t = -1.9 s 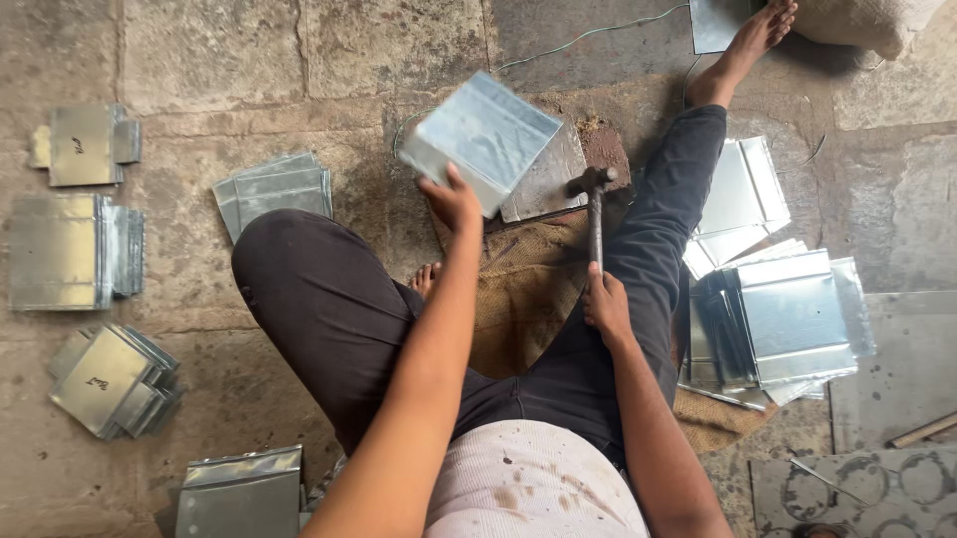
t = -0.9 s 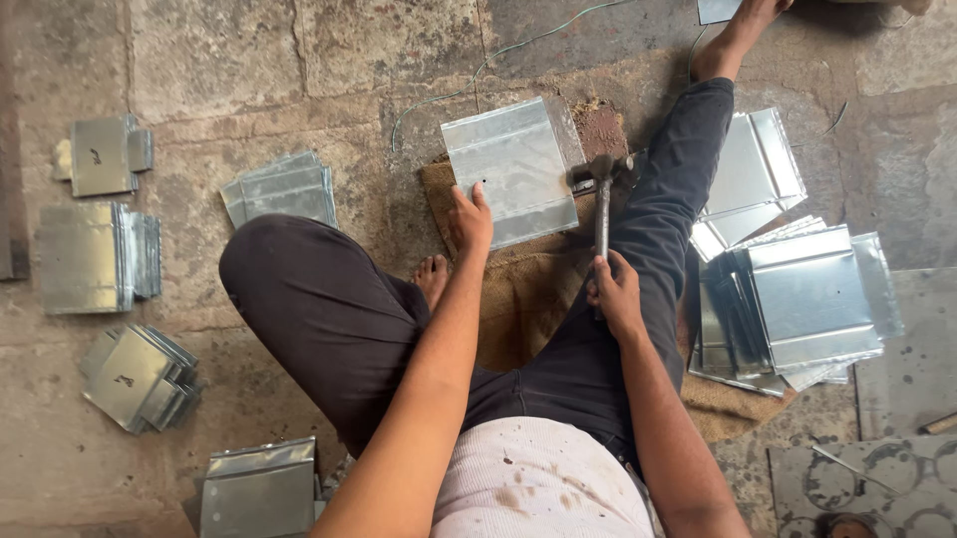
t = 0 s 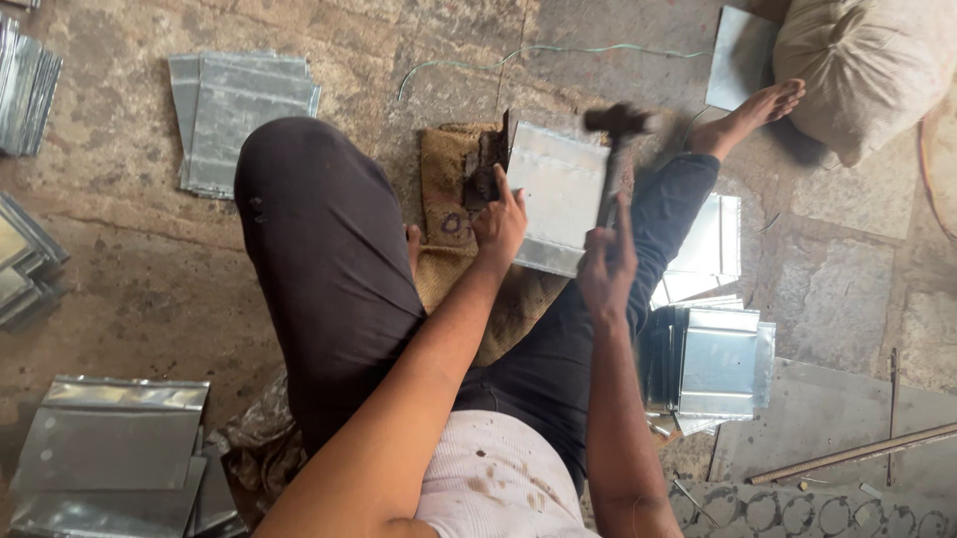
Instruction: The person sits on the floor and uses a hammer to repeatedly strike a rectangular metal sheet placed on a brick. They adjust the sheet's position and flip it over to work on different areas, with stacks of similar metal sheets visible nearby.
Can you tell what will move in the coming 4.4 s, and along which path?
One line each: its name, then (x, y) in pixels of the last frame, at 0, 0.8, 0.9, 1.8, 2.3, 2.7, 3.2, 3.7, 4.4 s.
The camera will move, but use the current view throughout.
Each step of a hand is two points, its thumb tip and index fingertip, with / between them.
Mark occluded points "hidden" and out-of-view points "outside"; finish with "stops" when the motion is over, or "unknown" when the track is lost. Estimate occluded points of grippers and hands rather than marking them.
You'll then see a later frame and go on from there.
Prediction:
ball-peen hammer: (612, 176) (552, 181) (565, 160) (650, 180) (637, 219) (605, 235) (610, 239) (618, 240) (590, 248)
ridged metal sheet with a small hole: (553, 199) (562, 196) (561, 199) (543, 191) (521, 174) (520, 139) (535, 135) (529, 149) (539, 151)
left hand: (523, 190)/(495, 162) (520, 185)/(499, 160) (520, 184)/(499, 161) (506, 171)/(482, 170) (476, 164)/(468, 180) (517, 184)/(497, 190) (537, 138)/(483, 80) (501, 151)/(472, 149) (517, 149)/(464, 138)
right hand: (598, 234)/(625, 196) (558, 211)/(565, 193) (576, 214)/(585, 180) (629, 230)/(655, 205) (616, 261)/(644, 233) (592, 264)/(609, 240) (599, 268)/(604, 254) (602, 264)/(596, 273) (592, 275)/(573, 297)

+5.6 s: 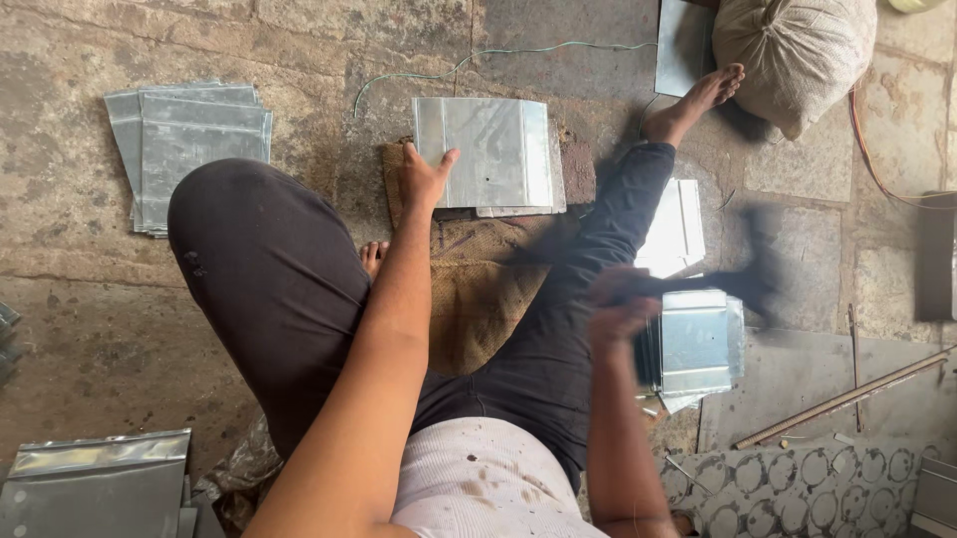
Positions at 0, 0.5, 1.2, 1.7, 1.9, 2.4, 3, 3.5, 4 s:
ball-peen hammer: (695, 284) (744, 217) (780, 233) (697, 166) (765, 236) (749, 180) (705, 151) (605, 180) (575, 212)
ridged metal sheet with a small hole: (483, 152) (482, 153) (489, 158) (489, 156) (488, 156) (491, 164) (491, 173) stops
left hand: (455, 152)/(414, 151) (456, 151)/(413, 150) (463, 154)/(415, 150) (460, 149)/(410, 142) (459, 151)/(417, 149) (463, 156)/(418, 154) (468, 168)/(413, 161) (461, 173)/(414, 171) (461, 173)/(416, 174)
right hand: (644, 300)/(611, 281) (690, 278)/(648, 268) (707, 277)/(663, 270) (671, 235)/(638, 254) (673, 262)/(641, 256) (708, 247)/(668, 253) (676, 212)/(645, 229) (610, 225)/(594, 244) (584, 230)/(586, 240)

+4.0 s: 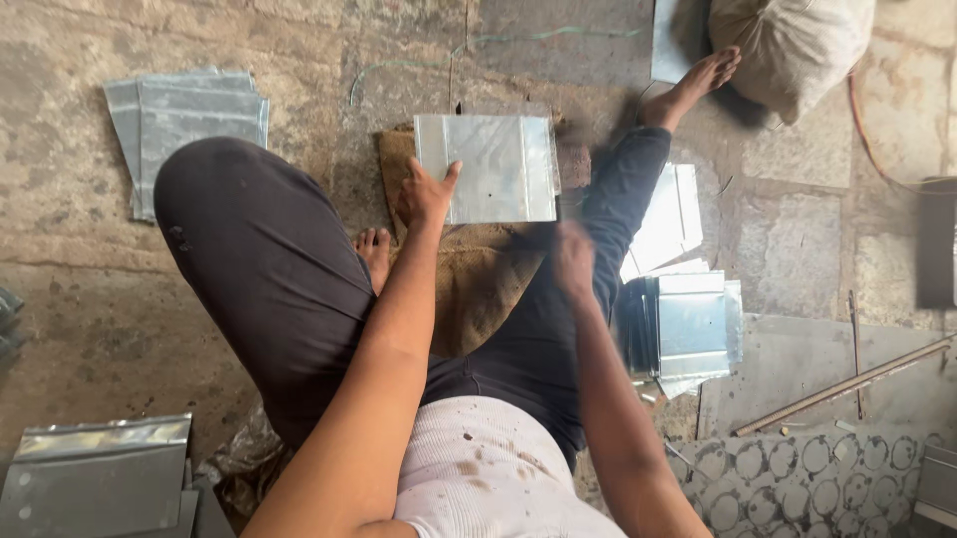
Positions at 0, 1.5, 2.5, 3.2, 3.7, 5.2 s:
ball-peen hammer: (571, 202) (602, 121) (597, 152) (579, 192) (555, 214) (546, 245)
ridged metal sheet with a small hole: (484, 169) (487, 169) (485, 145) (480, 134) (478, 135) (486, 126)
left hand: (457, 165)/(414, 168) (459, 169)/(420, 176) (452, 142)/(416, 154) (447, 128)/(412, 140) (436, 131)/(413, 144) (443, 116)/(422, 103)
right hand: (580, 219)/(582, 230) (586, 184)/(573, 205) (577, 211)/(566, 227) (567, 234)/(558, 244) (559, 252)/(552, 267) (520, 282)/(524, 288)

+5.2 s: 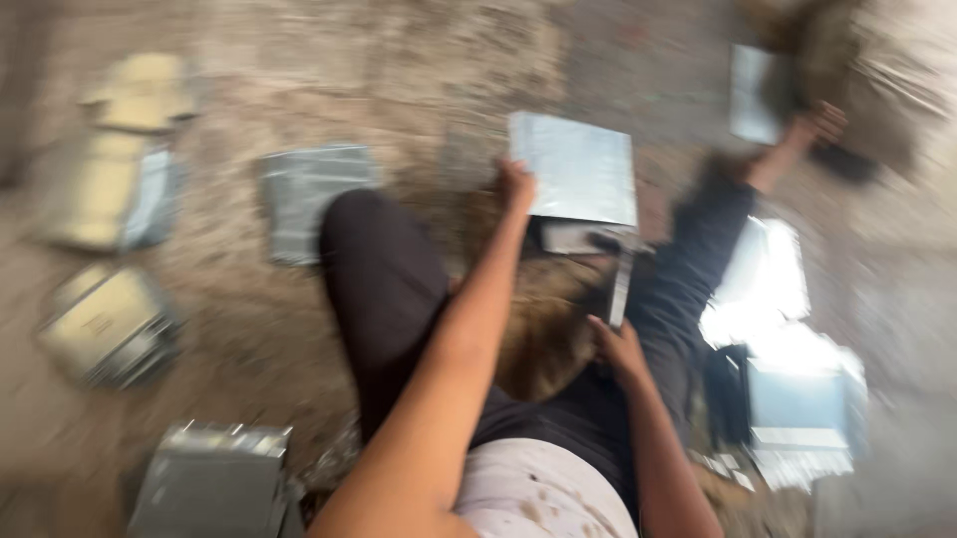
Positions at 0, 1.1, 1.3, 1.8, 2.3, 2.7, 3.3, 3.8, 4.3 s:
ball-peen hammer: (622, 281) (646, 272) (643, 273) (675, 263) stops
ridged metal sheet with a small hole: (573, 169) (296, 288) (347, 184) stops
ridged metal sheet with a small hole: (797, 415) (797, 415) (797, 415) (797, 415) (797, 415) (765, 384) (747, 393) (758, 393) (722, 389)
left hand: (532, 159)/(515, 147) (259, 339)/(259, 342) (297, 267)/(292, 274) (279, 207)/(252, 213) (597, 116)/(576, 96) (612, 249)/(608, 236) (584, 234)/(577, 224) (570, 232)/(563, 223) (564, 225)/(558, 218)
right hand: (593, 315)/(597, 323) (623, 309)/(644, 284) (621, 311)/(643, 285) (660, 306)/(670, 286) (729, 415)/(782, 424) (677, 410)/(727, 411) (688, 405)/(730, 409) (717, 422)/(731, 433) (757, 459)/(786, 474)

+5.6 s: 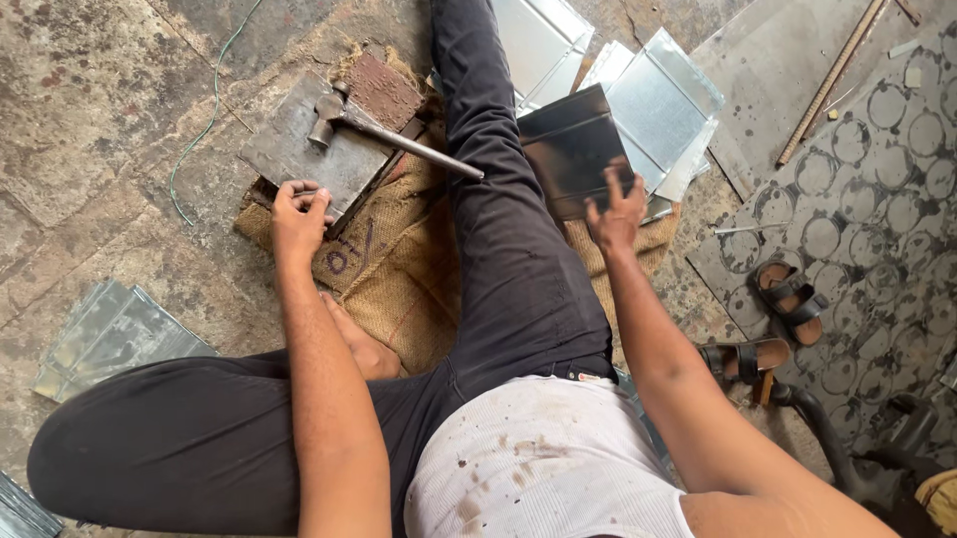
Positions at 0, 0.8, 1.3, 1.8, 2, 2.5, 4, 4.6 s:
ball-peen hammer: (389, 139) (389, 139) (389, 139) (389, 139) (393, 131) (402, 116) (380, 75) (370, 90)
ridged metal sheet with a small hole: (574, 146) (580, 163) (599, 150) (523, 28) (393, 123) (335, 172) (337, 168) (320, 166)
left hand: (324, 192)/(314, 189) (327, 185)/(318, 181) (341, 180)/(330, 179) (299, 157)/(329, 165) (252, 165)/(319, 160) (273, 208)/(263, 205) (310, 191)/(243, 202) (296, 190)/(231, 206)
right hand: (596, 199)/(618, 169) (584, 126)/(597, 100) (567, 158)/(575, 129) (539, 94)/(523, 65) (416, 165)/(375, 151) (422, 151)/(422, 109) (394, 126)/(376, 80) (398, 135)/(381, 100)

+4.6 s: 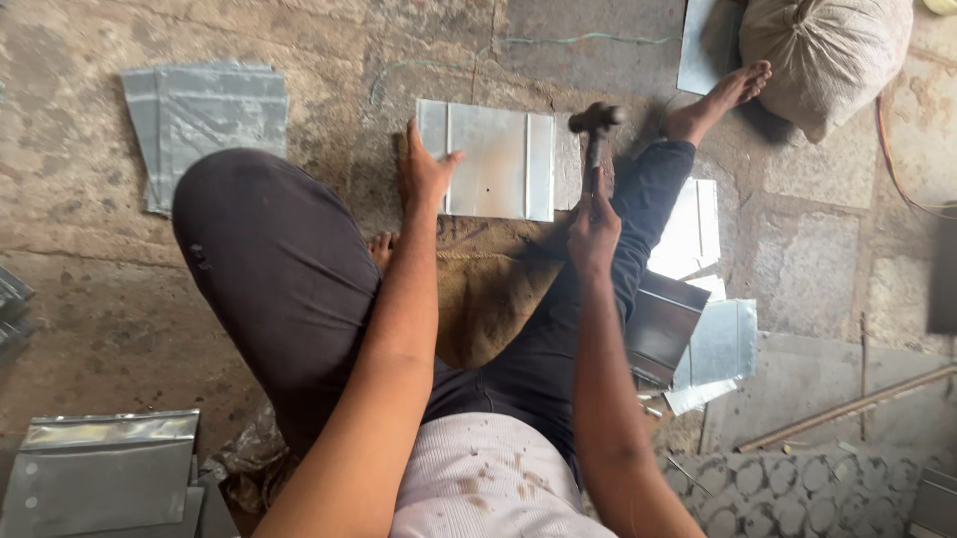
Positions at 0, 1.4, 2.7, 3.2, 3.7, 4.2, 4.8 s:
ball-peen hammer: (595, 161) (604, 211) (569, 246) (564, 253) (842, 398) (563, 244) (592, 255)
left hand: (461, 159)/(408, 122) (459, 151)/(404, 127) (464, 164)/(409, 130) (475, 165)/(430, 153) (467, 160)/(428, 144) stops
right hand: (582, 202)/(595, 173) (587, 245)/(604, 218) (558, 277)/(551, 294) (555, 277)/(544, 298) (785, 408)/(781, 347) (567, 290)/(565, 299) (601, 286)/(588, 290)

